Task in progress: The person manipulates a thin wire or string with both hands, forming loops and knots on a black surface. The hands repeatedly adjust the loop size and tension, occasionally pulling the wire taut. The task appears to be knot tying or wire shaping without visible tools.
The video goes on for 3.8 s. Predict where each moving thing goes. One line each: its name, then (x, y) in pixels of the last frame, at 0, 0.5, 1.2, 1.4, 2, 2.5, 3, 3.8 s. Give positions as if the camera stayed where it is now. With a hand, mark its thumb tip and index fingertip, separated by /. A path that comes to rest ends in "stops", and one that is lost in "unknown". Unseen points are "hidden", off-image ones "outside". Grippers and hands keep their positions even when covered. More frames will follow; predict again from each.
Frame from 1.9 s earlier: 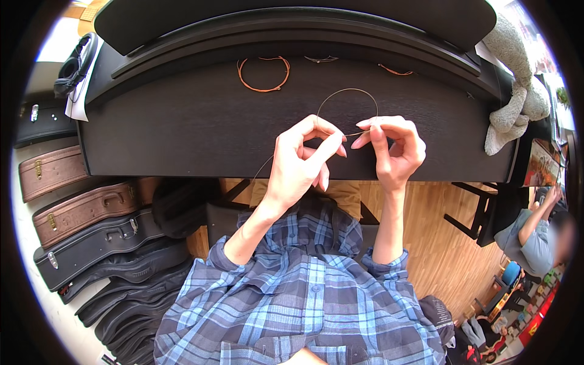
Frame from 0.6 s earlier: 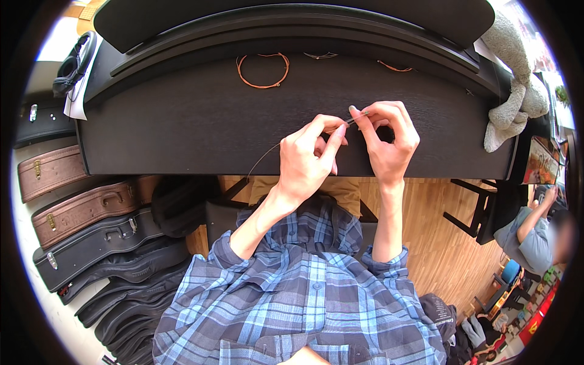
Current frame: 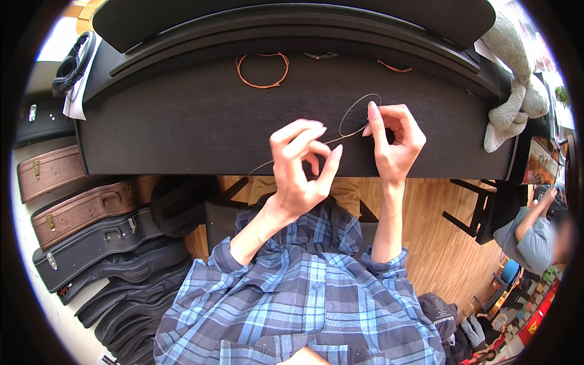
long bronze guitar string: (347, 136) (344, 159) (341, 157) (341, 155) (339, 153) (331, 179) (341, 140) (337, 119)
left hand: (333, 150)/(317, 127) (341, 197)/(344, 187) (327, 163)/(326, 156) (327, 162)/(325, 156) (327, 156)/(318, 146) (317, 194)/(307, 185) (329, 150)/(319, 145) (329, 133)/(335, 108)
right hand: (369, 108)/(374, 112) (367, 125)/(372, 124) (363, 127)/(368, 130) (361, 126)/(365, 126) (357, 132)/(364, 137) (380, 149)/(362, 134) (362, 139)/(366, 144) (354, 117)/(356, 127)

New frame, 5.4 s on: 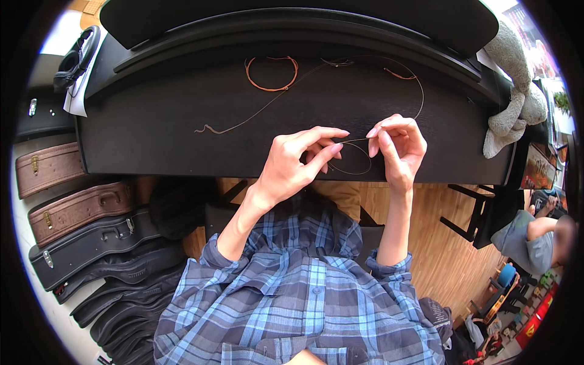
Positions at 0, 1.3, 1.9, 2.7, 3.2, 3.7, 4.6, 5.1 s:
long bronze guitar string: (356, 140) (352, 135) (343, 108) (325, 80) (248, 89) (252, 151) (229, 230) (310, 134)
coiled silver guitar string: (337, 63) (422, 149) (476, 168) (469, 171) (480, 136) (454, 141) (334, 72) (329, 76)
left hand: (336, 149)/(343, 135) (328, 152)/(332, 149) (316, 135)/(318, 132) (286, 125)/(289, 122) (175, 124)/(183, 119) (160, 145)/(164, 145) (176, 144)/(181, 146) (281, 143)/(287, 140)
right hand: (376, 133)/(380, 124) (466, 195)/(463, 157) (424, 167)/(433, 170) (451, 182)/(457, 183) (469, 150)/(473, 152) (457, 149)/(464, 152) (356, 87)/(362, 83) (399, 135)/(347, 152)

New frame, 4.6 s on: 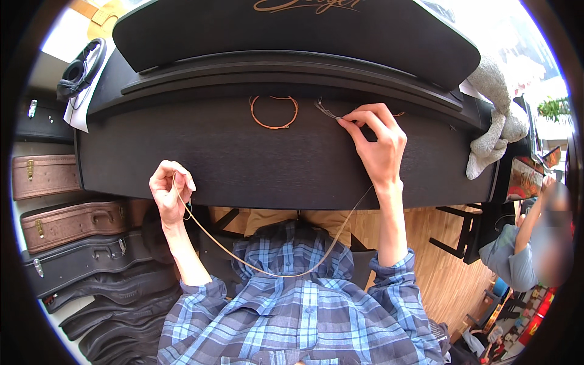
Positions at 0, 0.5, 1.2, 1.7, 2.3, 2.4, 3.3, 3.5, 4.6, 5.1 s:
long bronze guitar string: (228, 255) (305, 167) (333, 168) (332, 163) (332, 166) (333, 167) (332, 166) (329, 162) (328, 152) (326, 141)
coiled silver guitar string: (327, 110) (323, 116) (327, 141) (326, 130) (328, 122) (327, 122) (332, 103) stops
left hand: (178, 172)/(183, 173) (278, 176)/(283, 173) (315, 171)/(314, 169) (311, 166)/(318, 159) (315, 170)/(322, 162) (316, 171)/(323, 163) (314, 172)/(320, 163) (312, 167)/(318, 159) (319, 178)/(322, 155) (314, 159)/(315, 152)
right hand: (346, 123)/(351, 119) (384, 170)/(338, 184) (350, 158)/(353, 153) (350, 150)/(350, 140) (344, 139)/(351, 135) (344, 141)/(350, 137) (351, 109)/(357, 110) (355, 111)/(360, 112) (337, 150)/(341, 145) (348, 147)/(337, 139)

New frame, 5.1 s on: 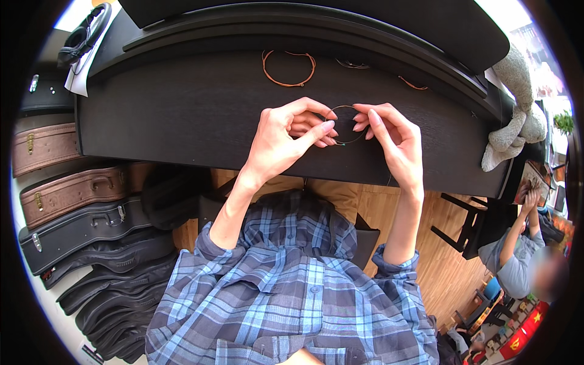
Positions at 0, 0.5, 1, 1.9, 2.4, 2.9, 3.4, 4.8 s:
long bronze guitar string: (345, 106) (342, 107) (342, 107) (346, 105) (345, 102) (343, 103) (344, 101) (333, 120)
left hand: (331, 125)/(332, 117) (325, 125)/(328, 117) (325, 129)/(329, 118) (324, 130)/(329, 117) (323, 128)/(328, 117) (320, 129)/(326, 116) (320, 125)/(325, 114) (305, 111)/(315, 115)
right hand: (369, 115)/(357, 105) (369, 125)/(355, 107) (365, 133)/(354, 107) (353, 136)/(353, 128) (352, 124)/(358, 118) (352, 128)/(370, 113) (356, 129)/(367, 102) (396, 173)/(400, 133)

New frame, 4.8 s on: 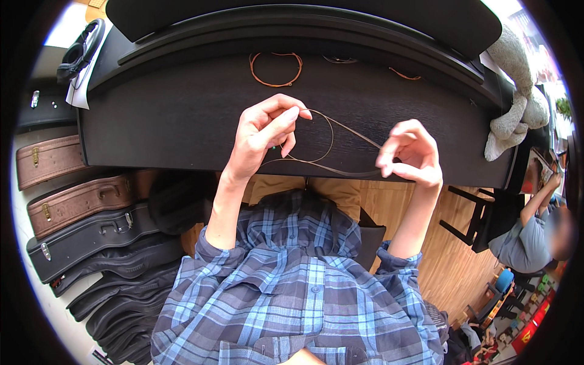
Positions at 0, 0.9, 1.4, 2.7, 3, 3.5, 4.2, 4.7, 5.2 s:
long bronze guitar string: (325, 117) (330, 118) (338, 116) (395, 149) (395, 166) (370, 230) (330, 131) (333, 127) (332, 136)
left hand: (295, 110)/(307, 114) (303, 115)/(313, 117) (313, 116)/(321, 114) (368, 195)/(365, 192) (382, 194)/(403, 174) (223, 226)/(261, 211) (297, 103)/(297, 116) (292, 113)/(295, 111) (315, 122)/(314, 118)
right hand: (394, 167)/(395, 126) (427, 124)/(427, 109) (353, 126)/(357, 135) (417, 110)/(417, 112) (442, 139)/(455, 140) (424, 205)/(443, 193) (352, 127)/(355, 128) (356, 126)/(363, 131) (347, 133)/(352, 136)

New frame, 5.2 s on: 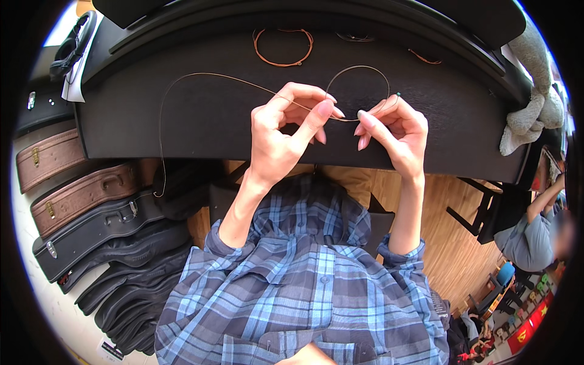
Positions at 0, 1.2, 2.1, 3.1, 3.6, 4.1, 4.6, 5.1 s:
long bronze guitar string: (347, 120) (336, 66) (341, 49) (332, 48) (327, 57) (341, 53) (337, 49) (342, 49)
left hand: (328, 105)/(327, 100) (295, 91)/(301, 95) (319, 80)/(315, 79) (311, 80)/(307, 77) (312, 77)/(306, 73) (313, 78)/(307, 75) stops
right hand: (362, 117)/(367, 121) (362, 92)/(372, 84) (356, 75)/(359, 82) (353, 74)/(351, 82) (354, 83)/(355, 93) (362, 83)/(367, 86) (354, 77)/(356, 81) (369, 75)/(372, 87)

